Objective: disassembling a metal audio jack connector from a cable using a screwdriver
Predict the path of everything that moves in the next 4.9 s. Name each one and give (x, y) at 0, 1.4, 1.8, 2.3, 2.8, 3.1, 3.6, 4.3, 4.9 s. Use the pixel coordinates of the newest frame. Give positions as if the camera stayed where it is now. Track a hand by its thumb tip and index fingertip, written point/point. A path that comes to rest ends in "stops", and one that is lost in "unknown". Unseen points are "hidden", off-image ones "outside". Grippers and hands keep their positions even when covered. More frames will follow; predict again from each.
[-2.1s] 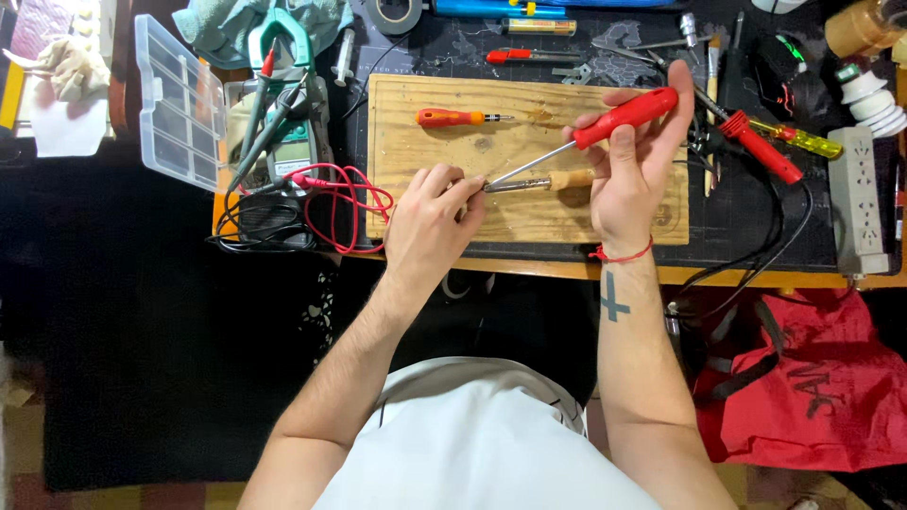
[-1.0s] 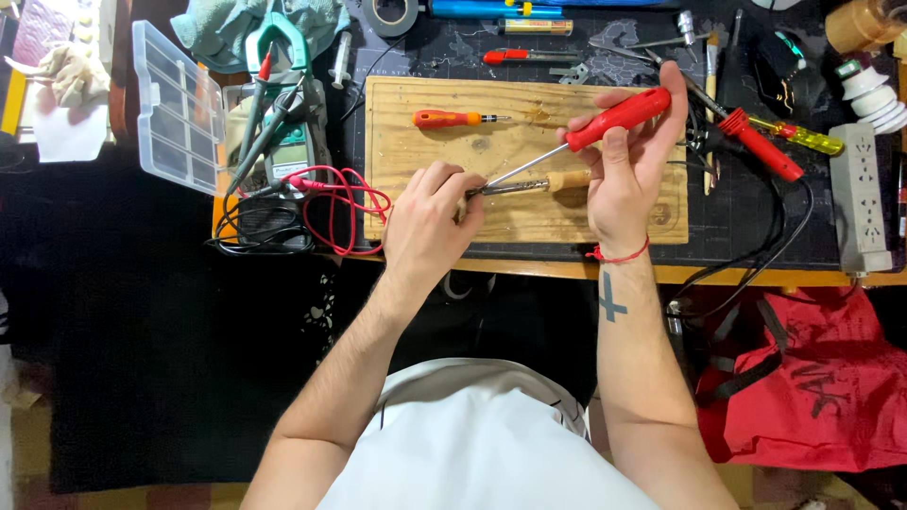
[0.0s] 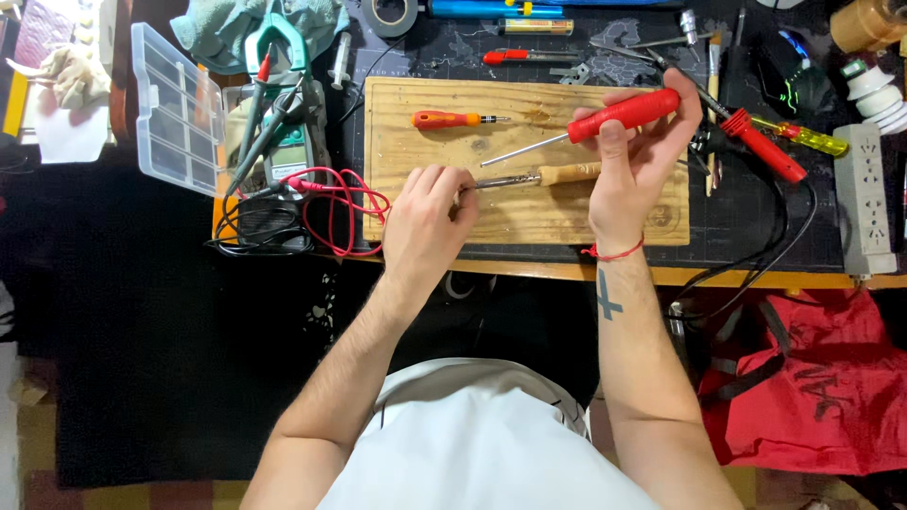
large red-handled screwdriver: (587, 127) (589, 130) (589, 131) (587, 136) (579, 139) (582, 138) (594, 133) (616, 144) (608, 151)
wooden-handled soldering iron: (544, 176) (553, 196) (553, 196) (553, 196) (553, 196) (553, 196) (553, 196) (553, 183) (554, 181)
left hand: (461, 192)/(465, 192) (473, 179)/(474, 175) (471, 178)/(473, 176) (472, 179)/(472, 177) (470, 181)/(471, 179) (473, 181)/(473, 175) (475, 198)/(478, 199) (481, 205)/(481, 206) (486, 212)/(483, 204)
right hand: (614, 119)/(667, 78) (619, 122)/(668, 74) (620, 121)/(669, 75) (614, 134)/(677, 79) (588, 140)/(674, 84) (589, 137)/(678, 80) (607, 131)/(694, 78) (638, 140)/(727, 86) (630, 148)/(716, 93)

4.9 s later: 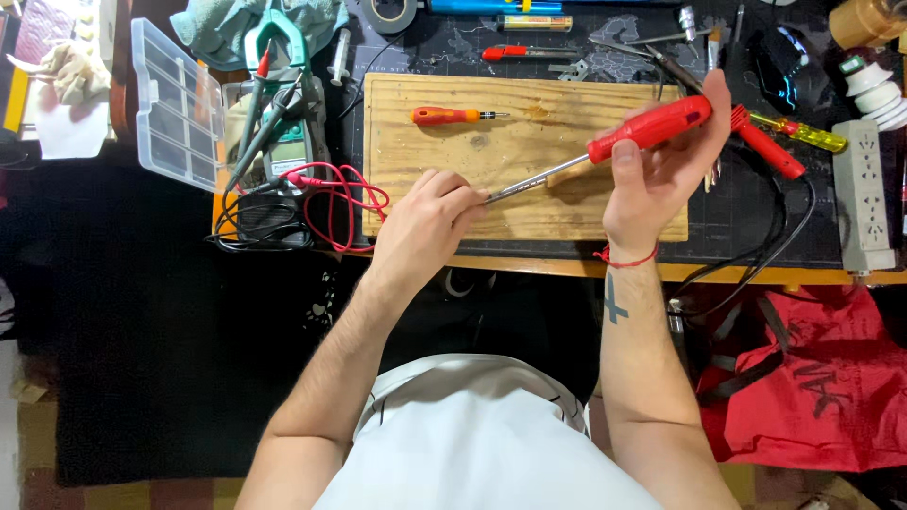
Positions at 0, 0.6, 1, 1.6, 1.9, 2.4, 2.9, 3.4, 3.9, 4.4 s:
large red-handled screwdriver: (607, 146) (576, 164) (566, 167) (554, 169) (542, 169) (511, 156) (509, 150) (499, 155) (499, 153) (511, 152)
wooden-handled soldering iron: (553, 177) (546, 177) (540, 180) (526, 183) (515, 185) (516, 184) (518, 182) (511, 183) (522, 182) (521, 183)
left hand: (485, 208)/(483, 201) (475, 198)/(478, 196) (474, 199)/(477, 195) (471, 196)/(477, 196) (472, 196)/(476, 196) (471, 195)/(475, 187) stops
right hand: (628, 143)/(714, 88) (578, 166)/(669, 108) (570, 171)/(653, 114) (550, 174)/(631, 111) (537, 175)/(603, 112) (514, 161)/(537, 109) (500, 152)/(533, 112) (505, 165)/(516, 124) (517, 154)/(524, 134) (493, 162)/(532, 132)

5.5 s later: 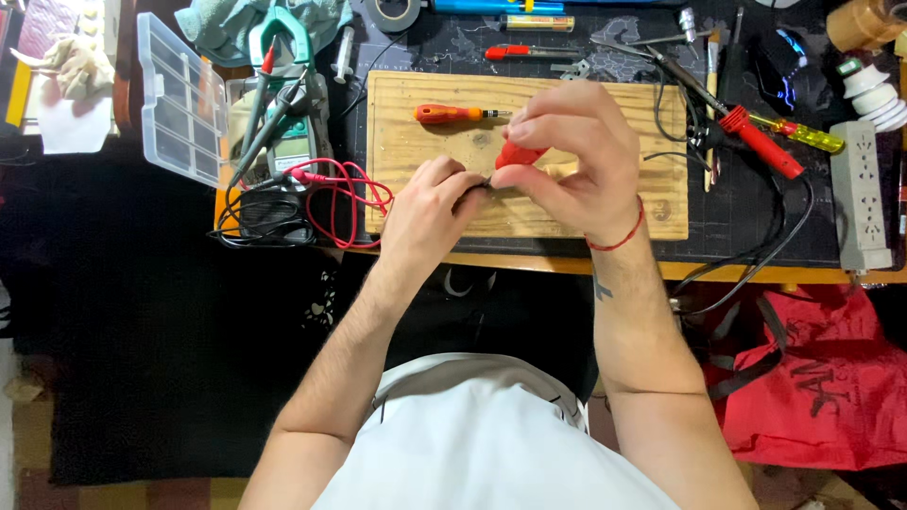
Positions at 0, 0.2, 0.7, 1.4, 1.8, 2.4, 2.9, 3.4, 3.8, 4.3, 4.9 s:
large red-handled screwdriver: (513, 154) (507, 159) (502, 149) (493, 151) (501, 148) (501, 148) (510, 147) (501, 147) (502, 155) (510, 155) (523, 138)
wooden-handled soldering iron: (553, 171) (532, 179) (518, 181) (513, 181) (509, 182) (513, 179) (502, 183) (503, 183) (501, 183) (543, 178) (557, 171)
right hand: (494, 173)/(518, 135) (544, 150)/(502, 128) (515, 149)/(522, 119) (500, 156)/(506, 142) (486, 163)/(510, 136) (510, 154)/(507, 121) (495, 166)/(525, 136) (486, 166)/(506, 135) (483, 164)/(484, 124) (484, 159)/(500, 124) (483, 122)/(506, 174)

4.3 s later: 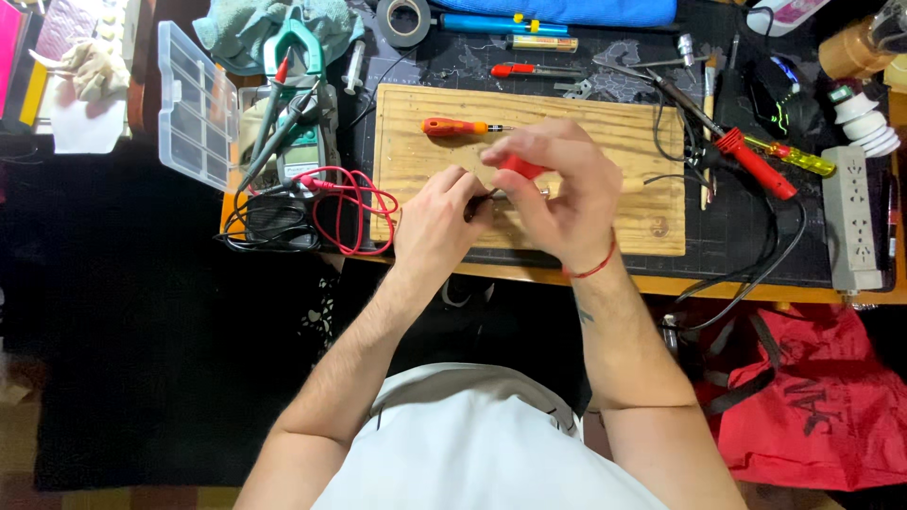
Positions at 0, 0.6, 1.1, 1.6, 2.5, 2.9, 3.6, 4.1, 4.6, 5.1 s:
large red-handled screwdriver: (516, 169) (530, 153) (536, 148) (532, 145) (512, 164) (564, 155) (575, 152) (538, 162) (555, 160) (572, 170)
wooden-handled soldering iron: (544, 193) (559, 186) (557, 185) (555, 184) (580, 191) (547, 186) stops
right hand: (491, 172)/(507, 140) (493, 137)/(512, 187) (505, 124)/(525, 173) (499, 120)/(523, 172) (535, 94)/(520, 150) (577, 111)/(575, 148) (601, 150)/(618, 107) (565, 161)/(582, 143) (582, 159)/(609, 132) (596, 175)/(636, 119)

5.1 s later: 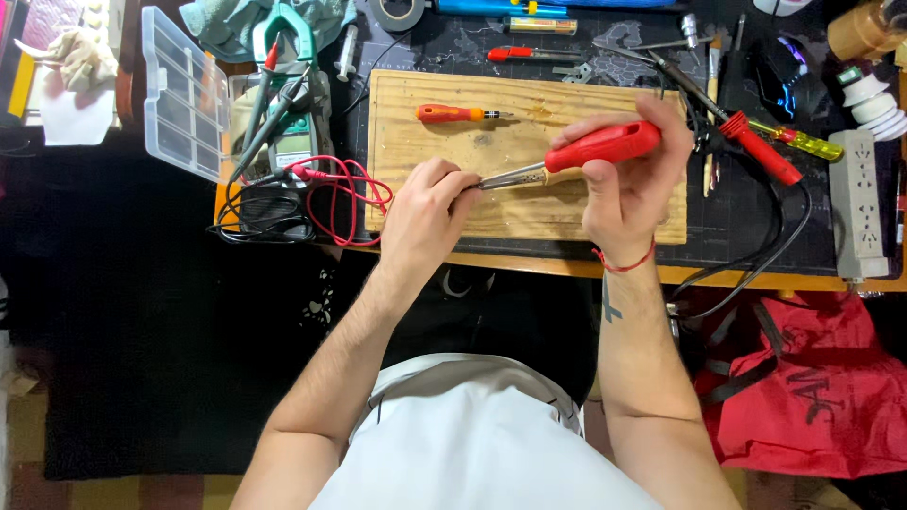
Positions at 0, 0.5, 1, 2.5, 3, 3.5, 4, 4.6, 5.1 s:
large red-handled screwdriver: (568, 157) (559, 156) (510, 156) (500, 147) (489, 159) (493, 159) (501, 169) (492, 160) (490, 169)
wooden-handled soldering iron: (547, 176) (544, 176) (549, 173) (576, 167) (514, 183) (543, 180) (541, 180) (533, 184) (582, 167)
right hand: (592, 162)/(634, 102) (580, 163)/(617, 105) (489, 178)/(495, 114) (503, 153)/(478, 134) (503, 167)/(472, 130) (492, 161)/(483, 131) (523, 135)/(515, 190) (477, 142)/(458, 172) (457, 150)/(424, 169)

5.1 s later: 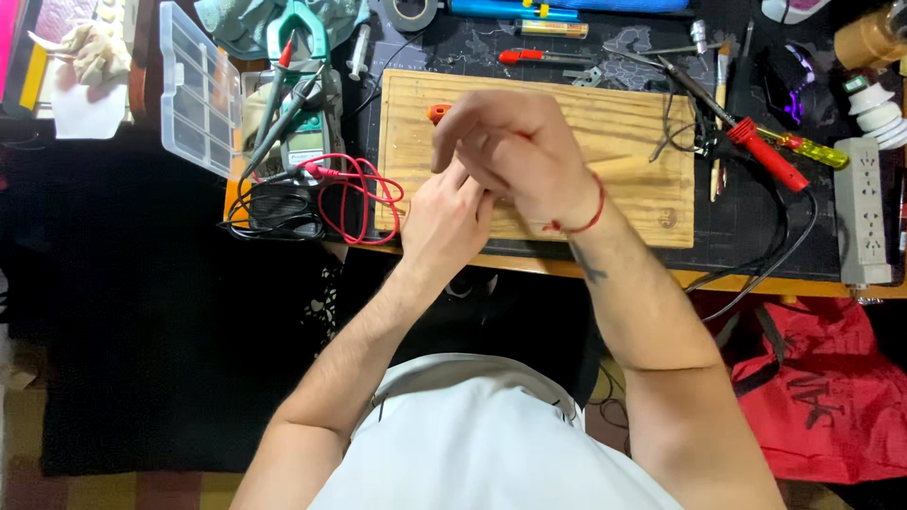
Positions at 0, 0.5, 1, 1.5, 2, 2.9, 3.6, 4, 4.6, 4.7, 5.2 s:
large red-handled screwdriver: (507, 166) (504, 175) (514, 129) hidden hidden (595, 131) (597, 143) (570, 157) (550, 153) stops
wooden-handled soldering iron: (592, 167) (615, 178) (546, 176) (603, 166) (614, 166) (557, 167) (561, 171) (557, 172) (555, 175) (556, 175) (547, 175)
right hand: (474, 147)/(440, 165) (549, 112)/(513, 118) (473, 163)/(420, 163) (528, 121)/(519, 184) (550, 108)/(509, 183) (695, 67)/(651, 119) (708, 99)/(661, 128) (604, 103)/(602, 111) (539, 183)/(550, 168) (544, 183)/(553, 168) (542, 174)/(543, 168)

